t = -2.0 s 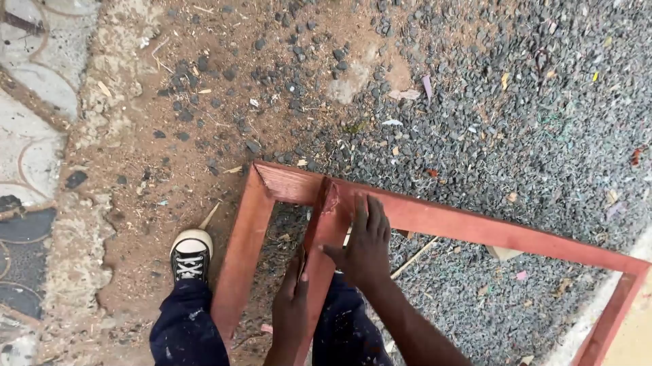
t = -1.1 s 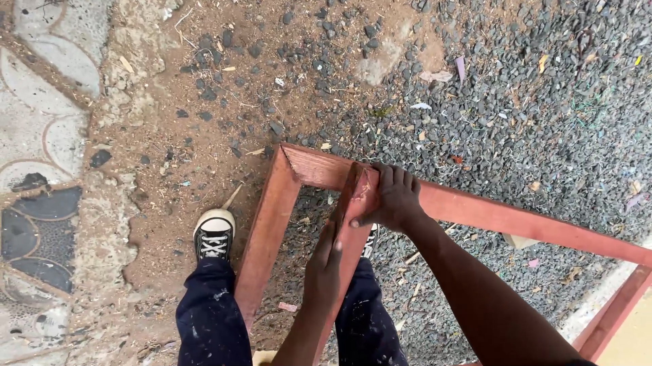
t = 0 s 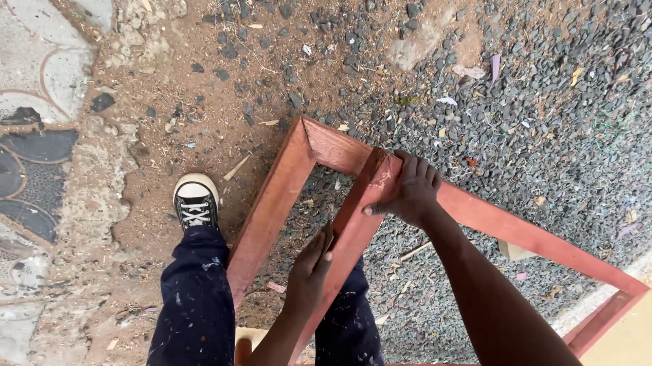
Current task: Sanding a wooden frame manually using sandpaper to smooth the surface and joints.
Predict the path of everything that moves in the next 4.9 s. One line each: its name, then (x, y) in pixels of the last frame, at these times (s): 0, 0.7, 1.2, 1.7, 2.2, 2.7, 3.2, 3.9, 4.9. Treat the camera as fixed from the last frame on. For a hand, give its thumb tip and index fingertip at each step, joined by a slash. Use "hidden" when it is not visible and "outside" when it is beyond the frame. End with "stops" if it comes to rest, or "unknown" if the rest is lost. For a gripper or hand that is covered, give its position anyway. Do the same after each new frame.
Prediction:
folded brown sandpaper with teal backing: (329, 236) (367, 177) (370, 175) (364, 188) (343, 213) (318, 257) (278, 216) (271, 216) (277, 222)
left hand: (334, 247)/(327, 225) (381, 185)/(370, 164) (376, 192)/(368, 170) (368, 200)/(363, 174) (348, 229)/(341, 209) (312, 264)/(316, 250) (269, 223)/(276, 215) (265, 218)/(273, 240) (262, 220)/(267, 206)
right hand: (365, 213)/(397, 153) (363, 211)/(396, 151) (365, 211)/(394, 152) (362, 211)/(392, 151) (364, 211)/(394, 150) (363, 213)/(397, 151) (351, 227)/(348, 196) (360, 230)/(337, 193) (304, 270)/(300, 254)

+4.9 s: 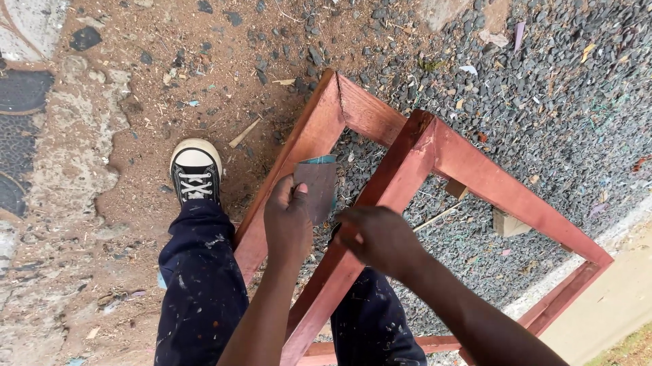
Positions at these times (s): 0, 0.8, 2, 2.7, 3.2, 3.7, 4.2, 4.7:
folded brown sandpaper with teal backing: (316, 188) hidden (361, 258) (451, 128) (422, 166) (400, 184) (376, 218) (397, 194)
left hand: (301, 185)/(302, 170) (299, 191)/(306, 188) (282, 184)/(296, 187) (320, 197)/(332, 194) (317, 191)/(327, 190) (324, 185)/(333, 186) (327, 191)/(329, 194) (374, 242)/(356, 210)
right hand: (343, 241)/(337, 224) (363, 225)/(345, 228) (332, 292)/(327, 287) (406, 166)/(401, 138) (403, 187)/(398, 206) (368, 224)/(363, 205) (348, 253)/(355, 248) (381, 236)/(354, 209)

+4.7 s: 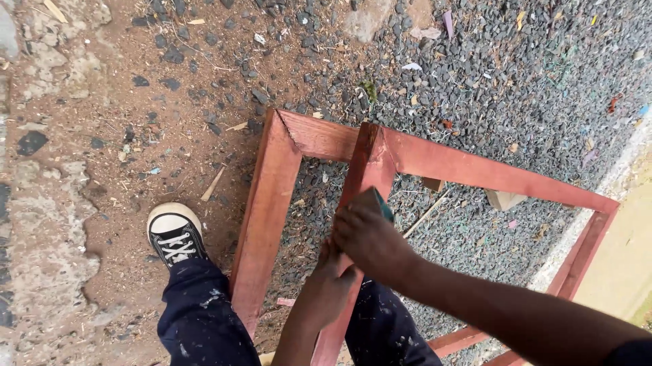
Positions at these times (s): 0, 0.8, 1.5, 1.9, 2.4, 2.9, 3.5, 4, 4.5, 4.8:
folded brown sandpaper with teal backing: (372, 206) (364, 192) (356, 178) (360, 200) (356, 213) (362, 186) (350, 229) (357, 179) (364, 177) (342, 219)
left hand: (358, 262)/(336, 233) (338, 227)/(321, 188) (370, 184)/(348, 164) (367, 207)/(351, 186) (366, 221)/(348, 198) (370, 192)/(355, 170) (357, 235)/(339, 211) (364, 181)/(351, 169) (376, 184)/(356, 163) (351, 221)/(334, 204)
right hand: (367, 252)/(334, 232) (359, 190)/(343, 167) (373, 157)/(383, 128) (377, 138)/(384, 124) (381, 130)/(386, 119) (384, 125)/(383, 118) (384, 123)/(385, 113) stops

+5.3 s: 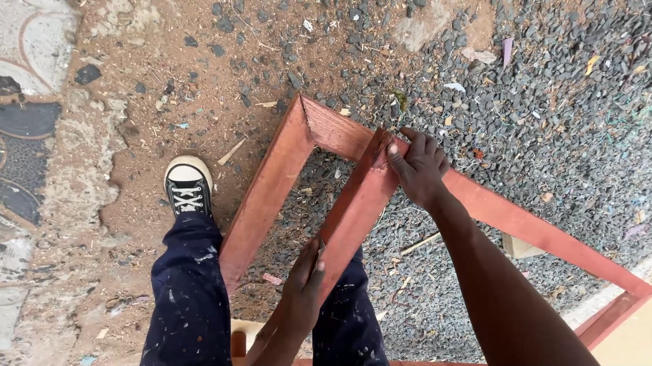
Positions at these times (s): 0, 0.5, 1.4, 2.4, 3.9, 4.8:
folded brown sandpaper with teal backing: (319, 250) (323, 247) (339, 217) (301, 204) (311, 229) (314, 194)
left hand: (321, 263)/(315, 241) (327, 250)/(324, 233) (345, 225)/(335, 205) (303, 203)/(298, 194) (301, 209)/(308, 212) (314, 198)/(314, 193)
right hand: (391, 148)/(400, 133) (391, 141)/(402, 128) (376, 162)/(404, 132) (336, 217)/(346, 189) (379, 199)/(365, 171) (423, 162)/(479, 168)

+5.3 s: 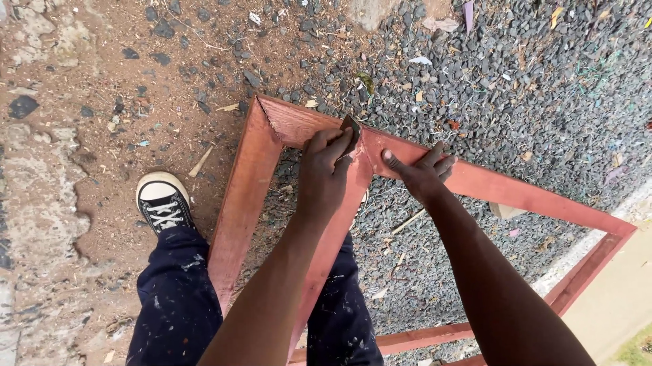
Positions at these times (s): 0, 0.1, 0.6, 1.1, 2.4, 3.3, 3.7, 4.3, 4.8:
folded brown sandpaper with teal backing: (348, 133) (342, 157) (342, 166) (348, 135) (352, 131) (350, 153) (329, 194) (339, 172) (342, 164)
left hand: (351, 155)/(352, 129) (337, 178)/(339, 152) (344, 187)/(338, 160) (355, 156)/(351, 134) (359, 145)/(348, 122) (355, 169)/(345, 141) (331, 209)/(330, 187) (345, 184)/(335, 154) (350, 177)/(339, 149)

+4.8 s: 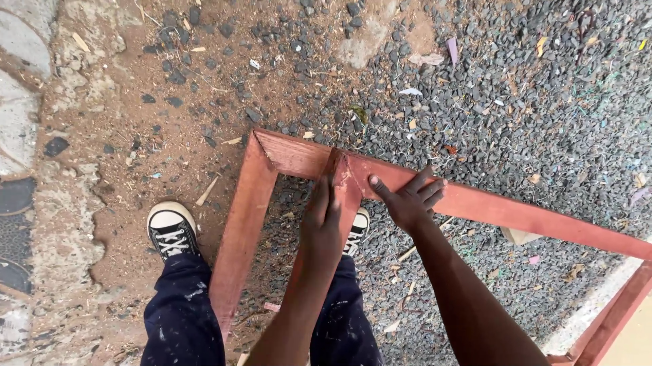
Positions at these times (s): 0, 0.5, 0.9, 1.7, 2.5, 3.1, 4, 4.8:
folded brown sandpaper with teal backing: (331, 188) (305, 266) (285, 247) (280, 245) (274, 229) (275, 229) (278, 238) (281, 242)
left hand: (338, 201)/(328, 174) (298, 269)/(301, 248) (262, 238)/(274, 228) (264, 234)/(278, 238) (264, 230)/(270, 220) (271, 231)/(273, 220) (275, 238)/(277, 227) (278, 238)/(283, 231)
right hand: (366, 172)/(431, 168) (376, 176)/(433, 167) (372, 179)/(423, 166) (324, 177)/(332, 175) (318, 199)/(328, 156) (310, 229)/(320, 192) (351, 219)/(325, 199) (342, 191)/(326, 173)

